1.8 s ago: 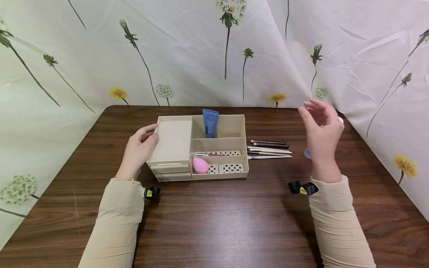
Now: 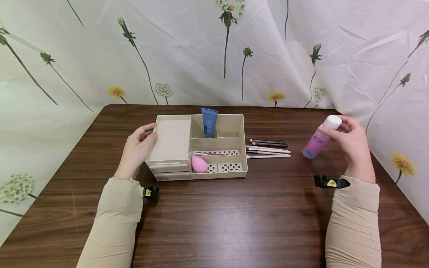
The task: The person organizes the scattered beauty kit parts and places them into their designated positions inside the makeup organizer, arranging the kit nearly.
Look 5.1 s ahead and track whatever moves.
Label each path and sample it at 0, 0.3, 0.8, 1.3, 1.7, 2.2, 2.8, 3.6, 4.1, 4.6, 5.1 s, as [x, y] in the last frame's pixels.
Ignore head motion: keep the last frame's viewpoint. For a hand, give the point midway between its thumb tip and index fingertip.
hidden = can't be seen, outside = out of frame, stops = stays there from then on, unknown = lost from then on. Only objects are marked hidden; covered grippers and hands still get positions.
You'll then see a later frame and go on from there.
pink spray bottle with white cap: [322, 137] [322, 136] [320, 137] [320, 137] [320, 136] [322, 131] [321, 124] [313, 118] [303, 116] [294, 116] [276, 116]
right hand: [319, 123] [315, 128] [311, 131] [311, 131] [312, 130] [315, 124] [314, 117] [309, 110] [302, 108] [291, 108] [274, 109]

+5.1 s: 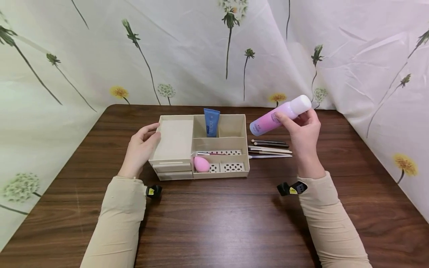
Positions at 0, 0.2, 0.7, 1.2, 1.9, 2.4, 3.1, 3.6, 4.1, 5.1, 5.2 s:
pink spray bottle with white cap: [280, 115] [274, 114] [263, 112] [255, 111] [249, 111] [240, 114] [235, 117] [234, 119] stops
right hand: [276, 109] [268, 107] [256, 107] [247, 107] [240, 106] [231, 108] [224, 114] [223, 117] [226, 114] [238, 114] [241, 114]

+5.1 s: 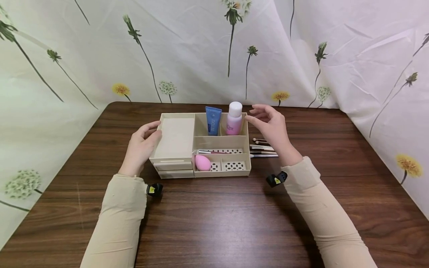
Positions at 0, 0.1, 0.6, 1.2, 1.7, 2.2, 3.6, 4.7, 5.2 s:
dark-handled makeup brush: [261, 140] [261, 140] [261, 140] [261, 140] [267, 140] [267, 141] [269, 142] [270, 128] [269, 124]
right hand: [240, 112] [243, 113] [253, 119] [257, 134] [258, 140] [259, 142] [260, 144] [258, 129] [256, 123]

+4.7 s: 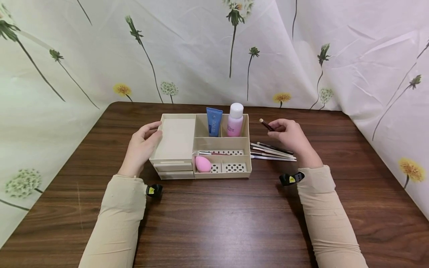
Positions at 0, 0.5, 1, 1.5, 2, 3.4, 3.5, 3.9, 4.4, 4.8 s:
dark-handled makeup brush: [271, 130] [270, 126] [267, 125] [261, 126] [250, 131] [217, 135] [215, 136] [203, 134] [194, 135] [191, 136]
right hand: [260, 130] [257, 124] [254, 120] [249, 121] [239, 125] [204, 129] [202, 128] [191, 125] [182, 126] [178, 127]

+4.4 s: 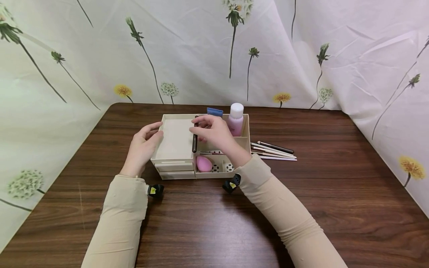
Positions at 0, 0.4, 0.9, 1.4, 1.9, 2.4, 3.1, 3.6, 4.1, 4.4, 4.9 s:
right hand: [182, 126] [179, 127] [180, 128] [181, 129] [192, 132] [213, 130] [244, 125] [257, 130] [262, 136] [263, 140] [264, 145]

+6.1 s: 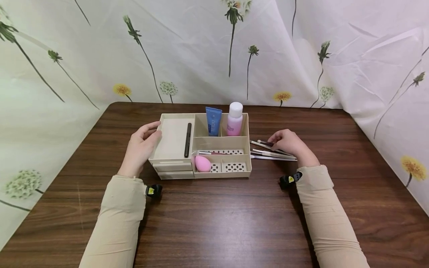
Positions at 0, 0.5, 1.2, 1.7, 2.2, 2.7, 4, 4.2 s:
dark-handled makeup brush: [274, 147] [273, 139] [271, 129] [268, 124] [268, 121] [263, 124] [209, 137] [202, 136]
right hand: [260, 146] [259, 137] [259, 122] [258, 113] [257, 111] [253, 114] [201, 129] [193, 129]

